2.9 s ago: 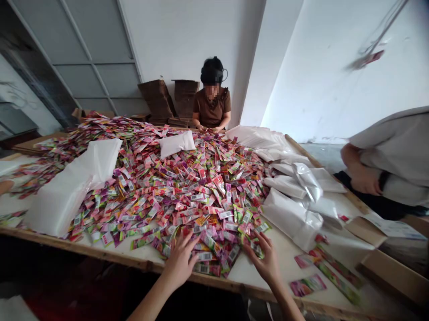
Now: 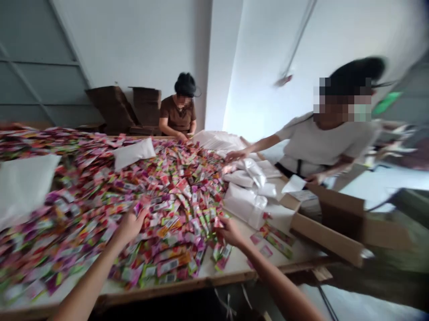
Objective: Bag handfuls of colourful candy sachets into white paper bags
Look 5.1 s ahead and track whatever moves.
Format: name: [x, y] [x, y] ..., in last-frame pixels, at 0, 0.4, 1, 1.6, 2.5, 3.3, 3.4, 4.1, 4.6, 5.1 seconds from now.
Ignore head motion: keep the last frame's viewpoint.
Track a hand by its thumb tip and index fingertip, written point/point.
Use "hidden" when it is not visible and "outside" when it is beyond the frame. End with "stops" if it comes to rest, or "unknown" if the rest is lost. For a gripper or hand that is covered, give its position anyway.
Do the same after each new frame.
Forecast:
handful of colourful candy sachets: [220, 221] [219, 233] [230, 211] [209, 234] [213, 215] [210, 217] [214, 216] [208, 237] [221, 237] [204, 203]
handful of colourful candy sachets: [140, 209] [150, 220] [157, 213] [179, 240] [158, 225] [165, 226] [161, 224] [155, 238] [159, 234] [171, 209]
left hand: [149, 206]/[146, 212] [160, 217]/[155, 227] [164, 216]/[163, 215] [193, 244]/[189, 238] [167, 229]/[160, 224] [173, 229]/[167, 223] [170, 223]/[166, 221] [164, 239]/[163, 239] [171, 233]/[168, 233] [176, 217]/[175, 210]
right hand: [219, 225]/[216, 224] [220, 234]/[222, 237] [223, 215]/[227, 217] [197, 243]/[196, 224] [211, 218]/[215, 217] [205, 223]/[208, 215] [207, 221]/[211, 217] [209, 243]/[208, 239] [211, 242]/[214, 238] [199, 206]/[201, 204]

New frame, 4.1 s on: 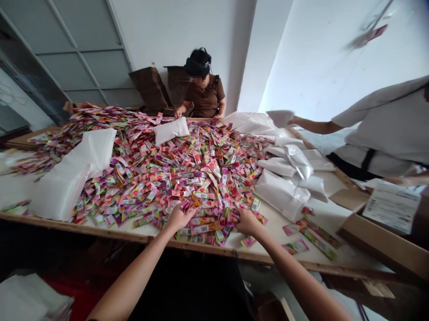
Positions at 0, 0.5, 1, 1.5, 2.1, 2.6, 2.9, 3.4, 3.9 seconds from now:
handful of colourful candy sachets: [235, 217] [249, 219] [232, 185] [255, 205] [246, 215] [235, 229] [250, 232] [229, 190] [236, 194]
handful of colourful candy sachets: [187, 207] [190, 204] [201, 185] [171, 212] [188, 210] [207, 226] [212, 233] [203, 200] [198, 207]
left hand: [195, 209]/[194, 209] [202, 205]/[198, 204] [206, 193]/[204, 186] [183, 214]/[179, 213] [198, 215]/[196, 208] [224, 235]/[221, 230] [219, 243]/[217, 237] [203, 207]/[206, 199] [198, 209]/[203, 202]
right hand: [236, 222]/[235, 218] [238, 221]/[242, 218] [228, 187]/[230, 186] [244, 205]/[248, 208] unknown

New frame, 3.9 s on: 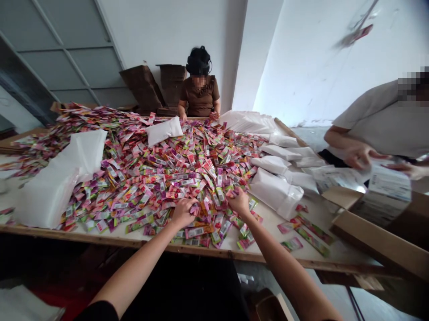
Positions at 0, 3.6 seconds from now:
handful of colourful candy sachets: [232, 193] [280, 258]
left hand: [193, 211]/[198, 203] [230, 237]/[232, 237]
right hand: [231, 193]/[234, 190] [271, 266]/[277, 236]

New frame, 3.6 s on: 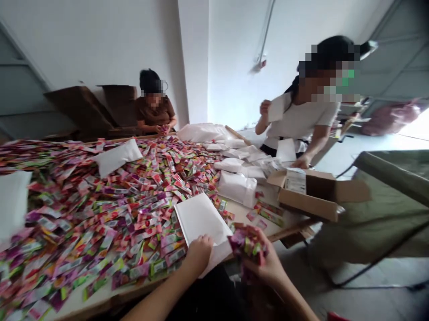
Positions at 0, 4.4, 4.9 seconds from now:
white padded bag: [203, 227] [221, 232] [222, 230]
left hand: [209, 246]/[212, 245] [231, 270]/[228, 272] [214, 257]/[212, 271]

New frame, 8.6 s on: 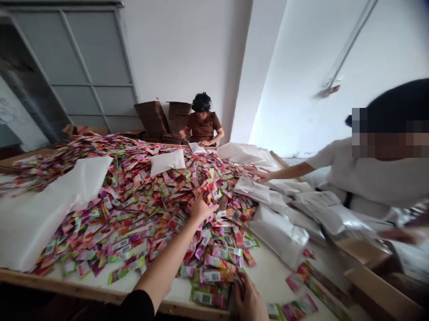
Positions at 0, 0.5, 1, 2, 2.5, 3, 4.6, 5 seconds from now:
handful of colourful candy sachets: hidden hidden hidden [211, 238] [212, 218] [231, 224] [203, 240] [240, 241]
handful of colourful candy sachets: hidden hidden hidden [189, 219] [187, 206] [172, 215] [179, 243] [167, 239]
left hand: [216, 205]/[206, 196] [206, 264]/[191, 243] [182, 251]/[185, 241] [191, 228]/[189, 220] [192, 212]/[187, 214] [182, 219]/[181, 220] [184, 249]/[181, 236] [178, 242]/[176, 239]
right hand: [238, 283]/[238, 274] [216, 283]/[221, 255] [229, 261]/[228, 247] [213, 248]/[210, 242] [212, 224]/[214, 220] [226, 230]/[225, 224] [198, 245]/[201, 238] [227, 232]/[224, 234]

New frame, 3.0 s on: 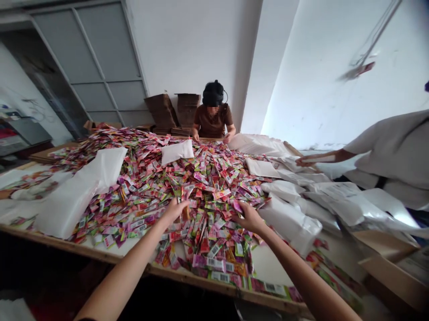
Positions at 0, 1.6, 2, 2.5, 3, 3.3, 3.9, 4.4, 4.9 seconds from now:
handful of colourful candy sachets: [238, 208] [211, 222] [247, 222] [213, 203] [233, 201] [215, 209] [235, 232] [243, 243] [245, 243]
handful of colourful candy sachets: [182, 198] [189, 224] [178, 218] [183, 205] [174, 215] [184, 228] [204, 219] [208, 223] [212, 241]
left hand: [192, 201]/[191, 202] [193, 229]/[190, 218] [188, 221]/[186, 219] [187, 211]/[187, 206] [185, 220]/[180, 218] [186, 239]/[185, 231] [210, 224]/[209, 223] [214, 229]/[211, 222] [233, 267]/[229, 244]
right hand: [233, 213]/[232, 208] [206, 226]/[209, 220] [234, 213]/[231, 215] [213, 207]/[209, 202] [224, 205]/[225, 201] [213, 214]/[211, 208] [239, 237]/[234, 232] [239, 247]/[240, 244] unknown

